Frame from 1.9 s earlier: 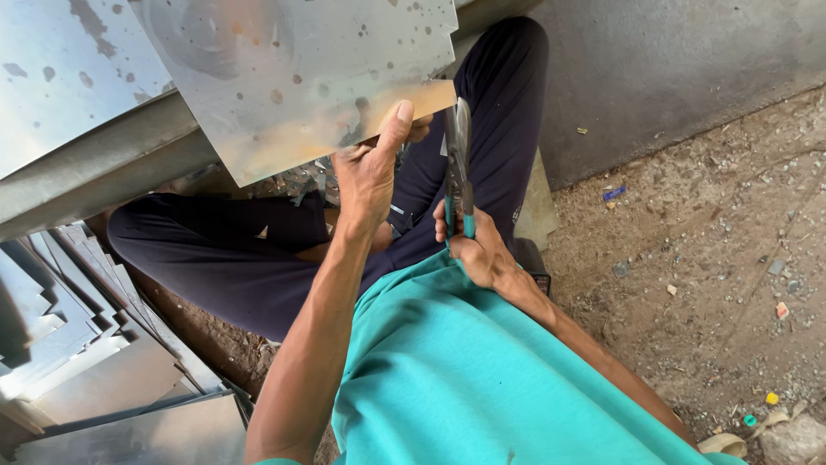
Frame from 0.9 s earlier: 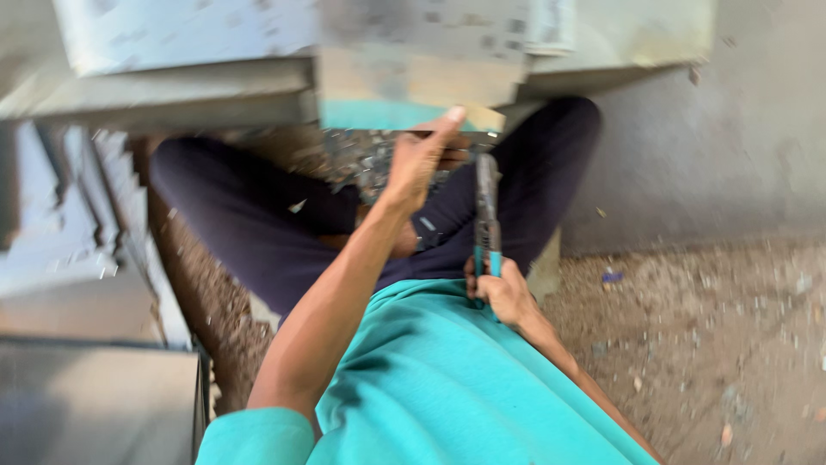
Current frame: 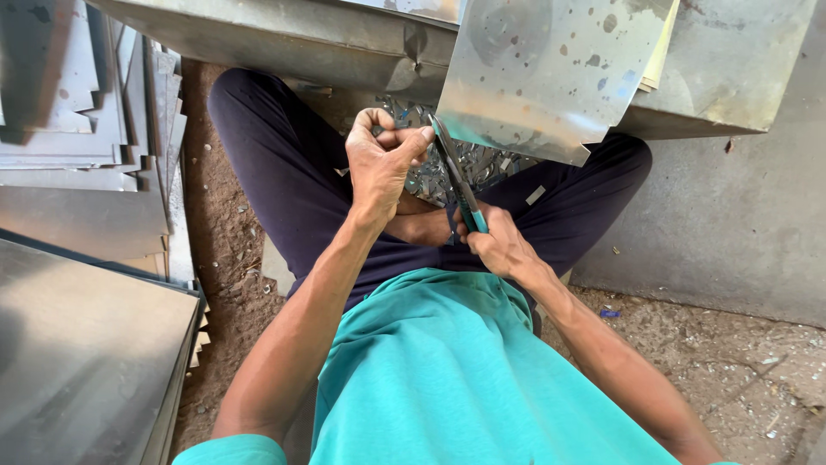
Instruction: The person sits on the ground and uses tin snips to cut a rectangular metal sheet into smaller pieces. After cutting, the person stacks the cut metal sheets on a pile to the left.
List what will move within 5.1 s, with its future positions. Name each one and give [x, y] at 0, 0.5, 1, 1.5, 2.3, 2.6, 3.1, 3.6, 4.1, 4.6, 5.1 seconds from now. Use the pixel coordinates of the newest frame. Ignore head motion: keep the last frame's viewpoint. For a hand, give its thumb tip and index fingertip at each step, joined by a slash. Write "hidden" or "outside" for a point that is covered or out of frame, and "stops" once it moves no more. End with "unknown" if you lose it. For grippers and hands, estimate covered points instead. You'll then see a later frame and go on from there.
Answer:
tin snips with teal handles: [460, 185] [505, 202] [466, 184] [463, 188] [451, 188] [485, 196] [450, 160] [446, 159] [449, 158] [464, 170] [495, 148]
stained metal sheet with notched corners: [555, 67] outside outside outside [22, 36] stops
metal sheet with dark streaks and spots: [413, 6] [413, 6] [413, 6] [413, 6] outside outside outside outside outside [385, 29] [383, 23]
left hand: [427, 129]/[392, 122] [448, 154]/[444, 116] outside unknown
right hand: [475, 239]/[461, 223] [489, 262]/[480, 255] [475, 252]/[464, 247] [477, 250]/[465, 249] [469, 249]/[459, 246] [487, 249]/[476, 241] [460, 235]/[443, 211] [457, 234]/[444, 215] [458, 222]/[447, 212] [483, 221]/[471, 208] [477, 214]/[465, 173]

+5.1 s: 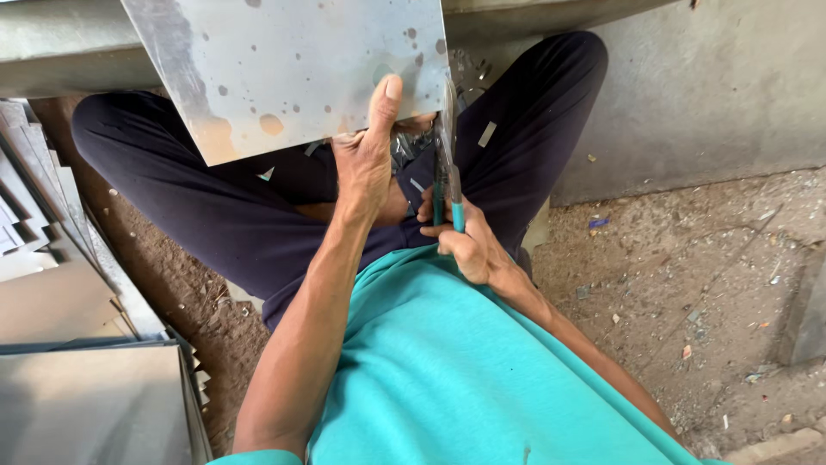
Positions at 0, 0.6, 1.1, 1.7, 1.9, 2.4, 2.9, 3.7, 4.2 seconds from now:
tin snips with teal handles: [448, 168] [450, 150] [458, 170] [483, 143] [492, 140] [473, 148] [352, 126] [415, 133] [435, 182]
metal sheet with dark streaks and spots: [297, 67] [266, 72] [241, 60] [340, 6] [343, 13] [370, 32] outside [335, 4] [400, 15]
left hand: [394, 87]/[402, 76] [356, 100]/[357, 93] [390, 114]/[376, 106] [462, 76]/[473, 70] [471, 74]/[485, 73] [418, 72]/[432, 74] [252, 126]/[208, 94] [320, 117]/[308, 87] [300, 94]/[290, 95]
right hand: [444, 241]/[423, 198] [482, 199]/[485, 194] [469, 230]/[465, 231] [465, 220]/[448, 196] [470, 217]/[457, 198] [461, 225]/[446, 212] [408, 179]/[385, 164] [461, 189]/[444, 180] [478, 242]/[458, 228]

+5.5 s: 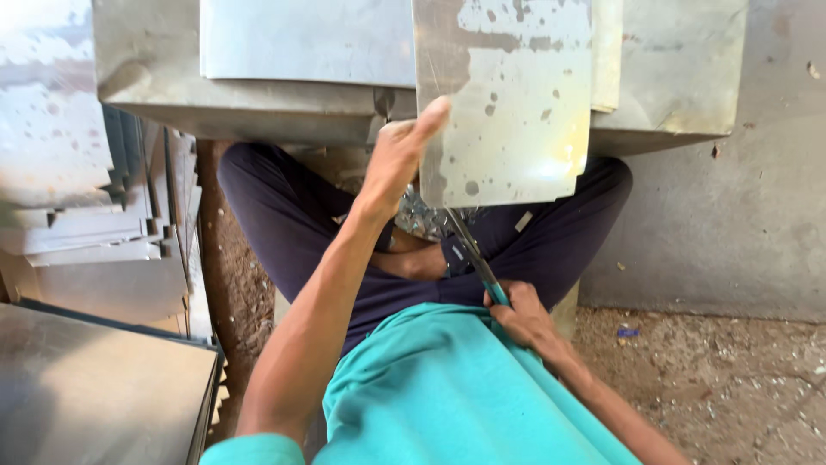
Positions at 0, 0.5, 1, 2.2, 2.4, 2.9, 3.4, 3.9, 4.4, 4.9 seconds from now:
tin snips with teal handles: [478, 258] [497, 268] [469, 234] [441, 190] [450, 180] [518, 255] [513, 242] [498, 233] [494, 232] [525, 226]
metal sheet with dark streaks and spots: [503, 93] outside [490, 14] [460, 72] [470, 65] [405, 105] [477, 111] [550, 141] [547, 144] [408, 85]
left hand: [438, 113]/[437, 146] [524, 182]/[519, 168] [328, 80]/[321, 70] [355, 178]/[326, 186] [355, 186]/[326, 190] [339, 140]/[347, 136] [382, 130]/[388, 130] [478, 169]/[474, 167] [471, 84]/[454, 114] [505, 142]/[503, 141]
right hand: [497, 305]/[492, 303] [493, 299]/[490, 296] [494, 277]/[488, 278] [492, 224]/[479, 219] [500, 203]/[503, 204] [543, 305]/[541, 303] [525, 304]/[508, 287] [489, 296]/[476, 275] [497, 290]/[488, 286] [508, 285]/[493, 258]

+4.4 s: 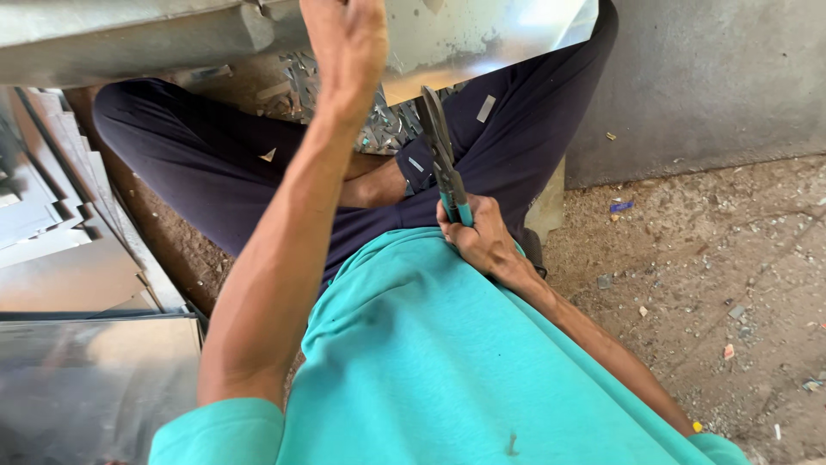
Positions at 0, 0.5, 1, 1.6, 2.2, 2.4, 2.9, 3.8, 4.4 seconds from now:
tin snips with teal handles: [444, 161] [478, 148] [457, 131] [427, 173] [381, 149] [384, 144] [374, 139] [429, 160] [413, 151]
metal sheet with dark streaks and spots: [484, 36] outside outside [335, 37] [344, 33] [342, 31] [336, 19] outside outside
left hand: outside/[356, 13] [433, 43]/[433, 43] [435, 48]/[435, 41] [316, 103]/[282, 53] [320, 120]/[264, 47] [318, 122]/[260, 46] [318, 133]/[281, 56] [417, 73]/[417, 76] [428, 81]/[423, 73]
right hand: [457, 228]/[446, 224] [468, 220]/[447, 191] [450, 205]/[437, 195] [457, 233]/[437, 210] [415, 209]/[389, 181] [415, 204]/[407, 196] [409, 195]/[409, 193] [399, 219]/[384, 184] [383, 215]/[371, 183]

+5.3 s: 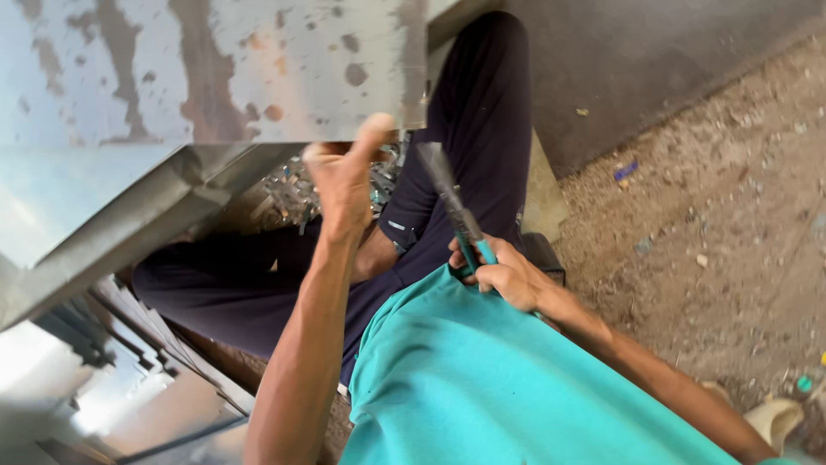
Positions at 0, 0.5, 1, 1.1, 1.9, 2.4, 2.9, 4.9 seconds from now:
tin snips with teal handles: [457, 209] [426, 177] [437, 200] [446, 204] [461, 206] [465, 207] [468, 210] [392, 227]
metal sheet with dark streaks and spots: [213, 71] [219, 84] [207, 76] [187, 72] [284, 67] [263, 90] [309, 54] outside
left hand: [387, 121]/[383, 117] [401, 117]/[392, 121] [409, 121]/[392, 108] [410, 130]/[389, 109] [366, 143]/[352, 118] [357, 143]/[346, 123] [367, 160]/[355, 142] outside
right hand: [480, 276]/[453, 249] [438, 242]/[417, 217] [453, 253]/[433, 240] [475, 259]/[456, 252] [494, 248]/[485, 246] [499, 247]/[487, 244] [501, 249]/[492, 249] [439, 254]/[432, 256]

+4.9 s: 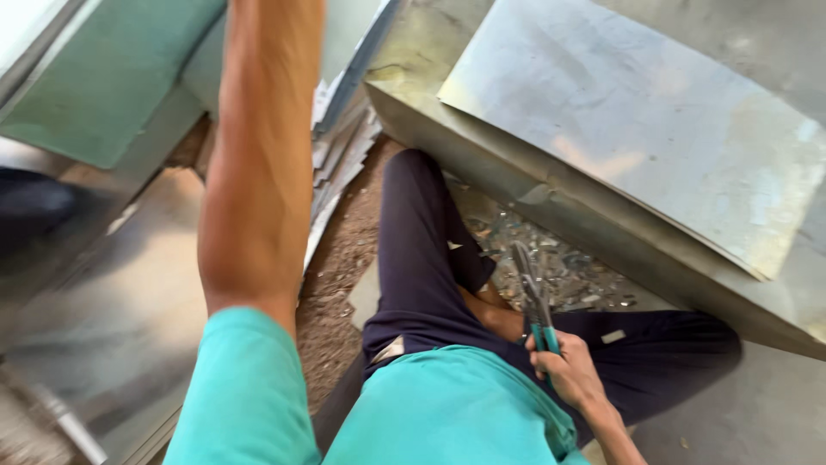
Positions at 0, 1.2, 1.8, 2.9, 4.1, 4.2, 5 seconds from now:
tin snips with teal handles: [534, 304] [555, 299] [547, 268] [577, 274] [592, 315] [613, 327] [634, 296]
metal sheet with dark streaks and spots: [346, 39] [345, 58] [345, 58] [345, 58] [345, 58] [345, 58] hidden
plain grey metal sheet: [632, 129] [681, 150] [677, 181] [537, 150] [534, 120] [564, 127] [616, 159]
left hand: outside [531, 179]/[535, 184] [540, 208]/[541, 187] [591, 204]/[594, 215] [566, 246]/[562, 226] [539, 185]/[552, 192] [661, 244]/[657, 242]
right hand: [540, 355]/[532, 350] [547, 350]/[543, 338] [535, 319]/[531, 303] [540, 317]/[542, 284] [566, 361]/[558, 356] [576, 364]/[568, 352] [585, 332]/[580, 318]

